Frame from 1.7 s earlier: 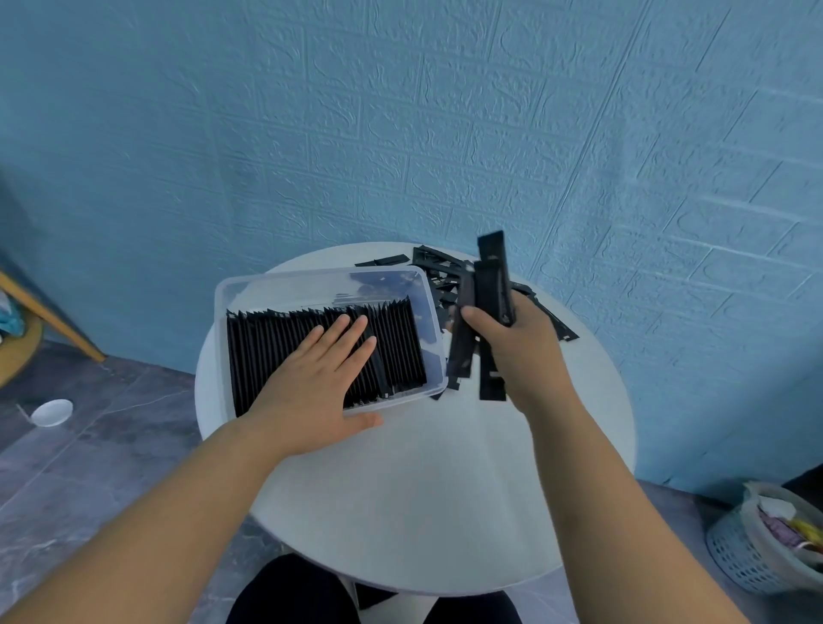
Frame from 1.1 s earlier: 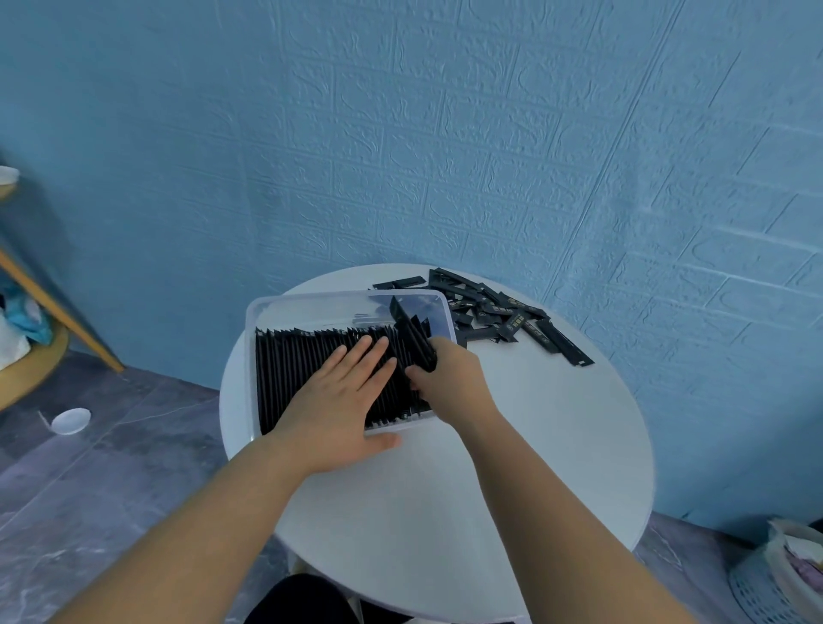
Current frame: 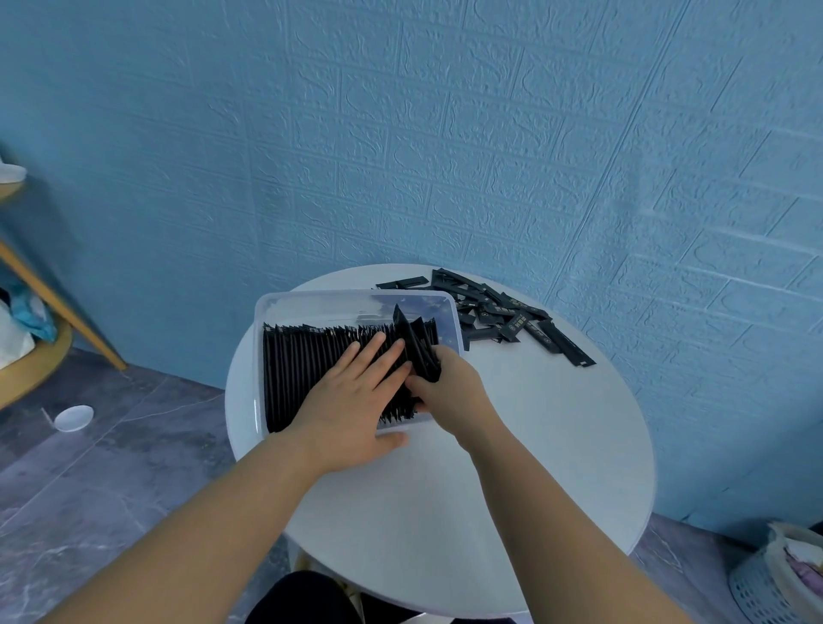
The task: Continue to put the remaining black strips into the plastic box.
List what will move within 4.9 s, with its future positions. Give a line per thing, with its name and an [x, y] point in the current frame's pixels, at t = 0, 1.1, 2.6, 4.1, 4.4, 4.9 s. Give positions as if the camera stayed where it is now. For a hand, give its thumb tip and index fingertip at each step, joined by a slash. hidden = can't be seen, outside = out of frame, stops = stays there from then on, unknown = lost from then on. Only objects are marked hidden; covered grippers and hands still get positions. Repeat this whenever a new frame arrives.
clear plastic box: [359, 364] [354, 367] [356, 364] [356, 356] [333, 358] [316, 354]
left hand: [404, 433]/[393, 372] [410, 435]/[399, 366] [406, 430]/[392, 366] [416, 427]/[414, 341] [398, 414]/[388, 348] [375, 401]/[356, 357]
right hand: [408, 375]/[409, 362] [411, 362]/[424, 342] [418, 372]/[420, 339] [419, 385]/[414, 379] [500, 369]/[496, 358] [422, 352]/[421, 332]

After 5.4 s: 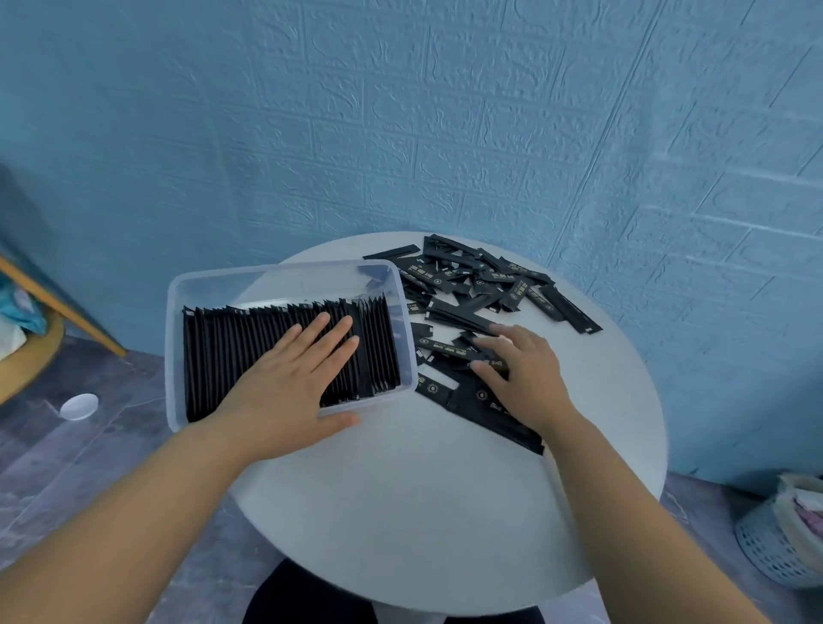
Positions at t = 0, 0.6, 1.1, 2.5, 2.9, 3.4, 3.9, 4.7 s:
clear plastic box: [291, 345] [295, 341] [326, 357] [335, 362] [336, 363] [333, 362] [337, 357] [331, 362]
bunch of black strips: [465, 352] [475, 386] [505, 417] [532, 405] [544, 378] [450, 299] [419, 336] [436, 336]
left hand: [361, 402]/[342, 344] [361, 406]/[363, 320] [391, 423]/[394, 335] [408, 434]/[405, 343] [408, 438]/[408, 345] [409, 440]/[407, 344] [410, 436]/[397, 365] [405, 439]/[413, 342]
right hand: [473, 358]/[474, 336] [463, 383]/[458, 359] [504, 428]/[505, 388] [525, 419]/[534, 399] [534, 398]/[552, 397] [431, 305]/[430, 302] [418, 356]/[418, 343] [423, 341]/[422, 339]

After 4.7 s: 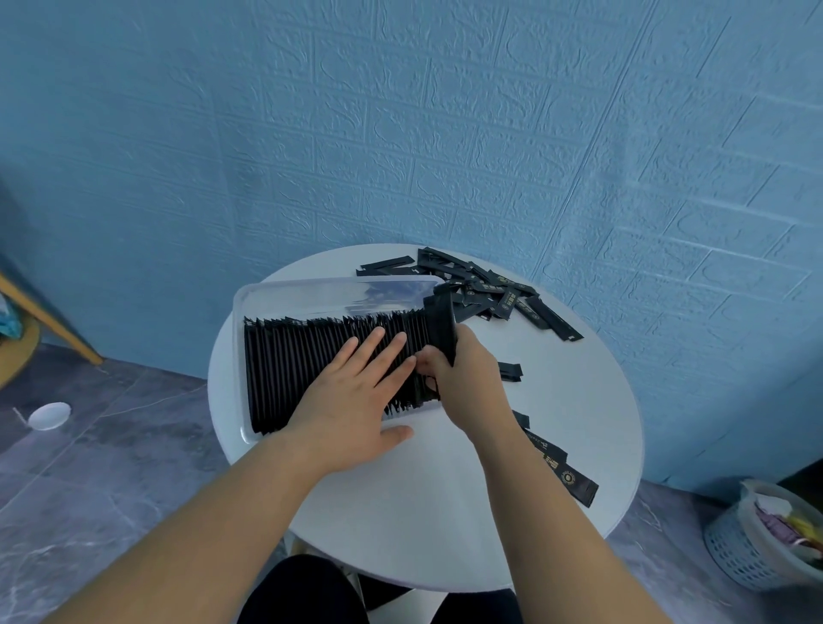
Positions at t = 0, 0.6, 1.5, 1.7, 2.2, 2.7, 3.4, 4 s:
bunch of black strips: [548, 454] [548, 454] [548, 454] [548, 454] [548, 454] [548, 454] [512, 441] [515, 445]
left hand: [415, 425]/[419, 339] [414, 425]/[419, 341] [412, 425]/[420, 342] [413, 425]/[420, 341] [423, 419]/[421, 339] [431, 425]/[433, 337] [437, 419]/[428, 336] [429, 416]/[426, 339]
right hand: [429, 339]/[427, 337] [437, 328]/[447, 332] [436, 325]/[454, 340] [431, 335]/[448, 351] [428, 367]/[427, 367] [422, 372]/[425, 372] [510, 433]/[521, 398] [510, 461]/[528, 454]

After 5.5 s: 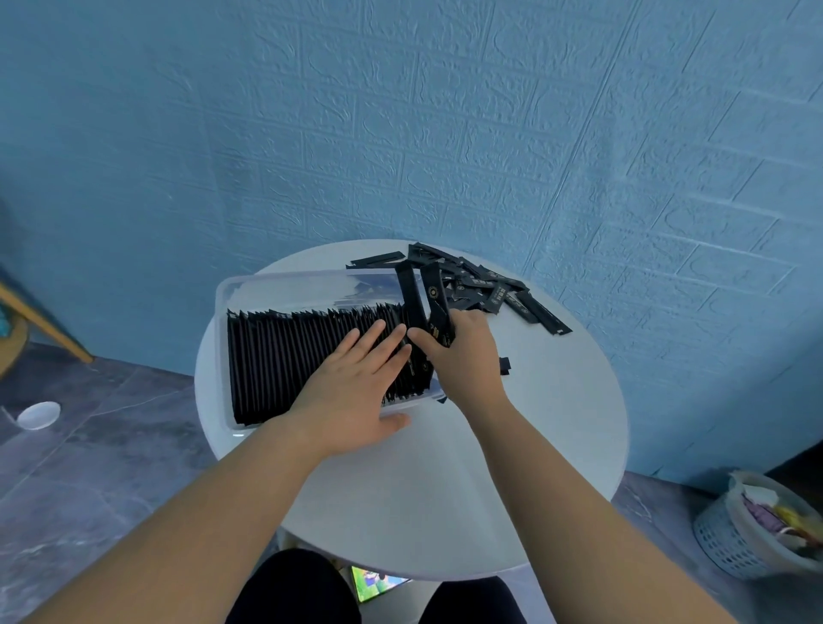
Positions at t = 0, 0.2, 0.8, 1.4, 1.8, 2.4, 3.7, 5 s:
bunch of black strips: [426, 314] [423, 313] [423, 321] [427, 330] [429, 326] [419, 332] hidden hidden
left hand: [415, 405]/[413, 329] [421, 405]/[413, 331] [419, 408]/[414, 331] [410, 413]/[414, 329] [408, 414]/[422, 334] [408, 415]/[425, 342] [438, 334]/[428, 299] [383, 418]/[383, 387]
right hand: [411, 324]/[432, 335] [414, 319]/[431, 340] [413, 321]/[428, 337] [407, 329]/[421, 336] [421, 307]/[446, 330] [418, 316]/[424, 273] [429, 381]/[428, 335] [441, 363]/[424, 343]

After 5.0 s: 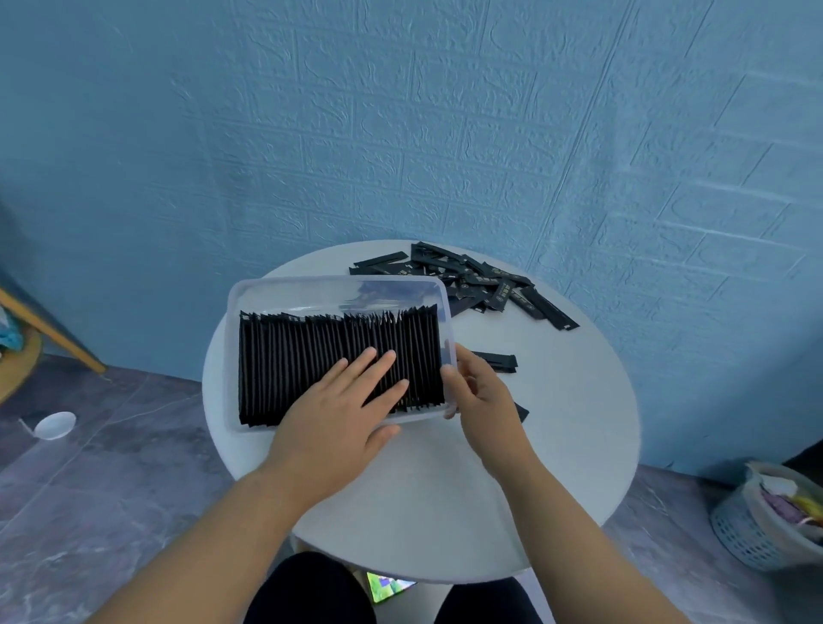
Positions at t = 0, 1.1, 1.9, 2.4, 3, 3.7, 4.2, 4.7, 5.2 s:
clear plastic box: [341, 351] [306, 344] [401, 327] [410, 327] [407, 322] stops
black strip packet: hidden [484, 370] [515, 332] [536, 305] [390, 337] [476, 274] [447, 264] [436, 301] [432, 311]
black strip packet: hidden hidden hidden hidden [364, 352] [385, 368] stops
left hand: [391, 420]/[390, 389] [362, 398]/[361, 373] [349, 352]/[309, 293] [328, 338]/[312, 298] stops
right hand: [447, 364]/[430, 344] [491, 384]/[501, 386] [485, 342]/[503, 351] [512, 310]/[531, 295] [387, 350]/[387, 328] [470, 270]/[469, 275] [442, 260]/[457, 273] [429, 304]/[445, 309] [424, 299]/[419, 270]

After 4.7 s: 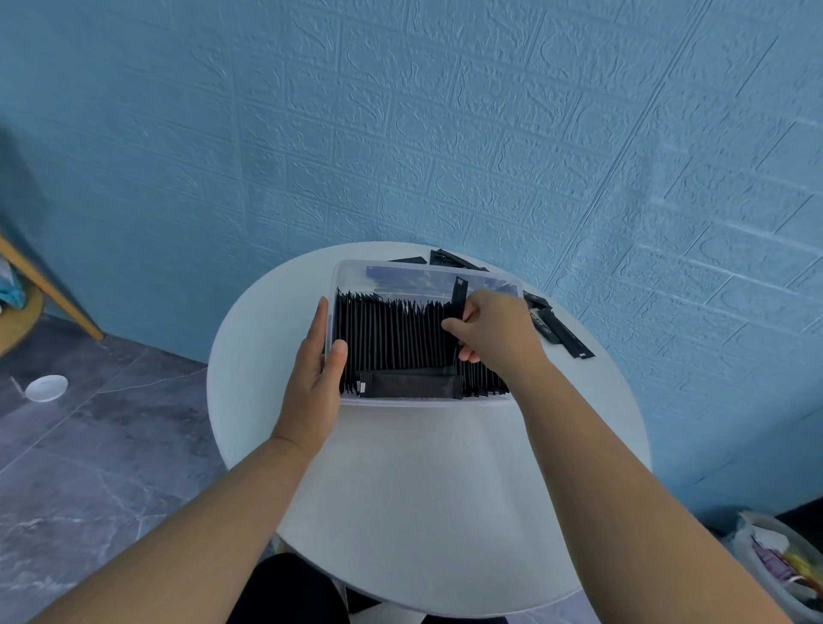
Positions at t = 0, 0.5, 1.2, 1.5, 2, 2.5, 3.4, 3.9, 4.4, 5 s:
black strip packet: [414, 374] [414, 374] [414, 374] [408, 381] [485, 288] [481, 273] [459, 321] hidden hidden hidden
right hand: [449, 317]/[466, 324] [444, 312]/[442, 281] [444, 333]/[442, 278] [410, 392]/[403, 373] [479, 297]/[494, 301] [473, 280]/[488, 291] [453, 330]/[460, 294] [451, 345]/[446, 295] [447, 341]/[445, 286] [417, 388]/[410, 368]

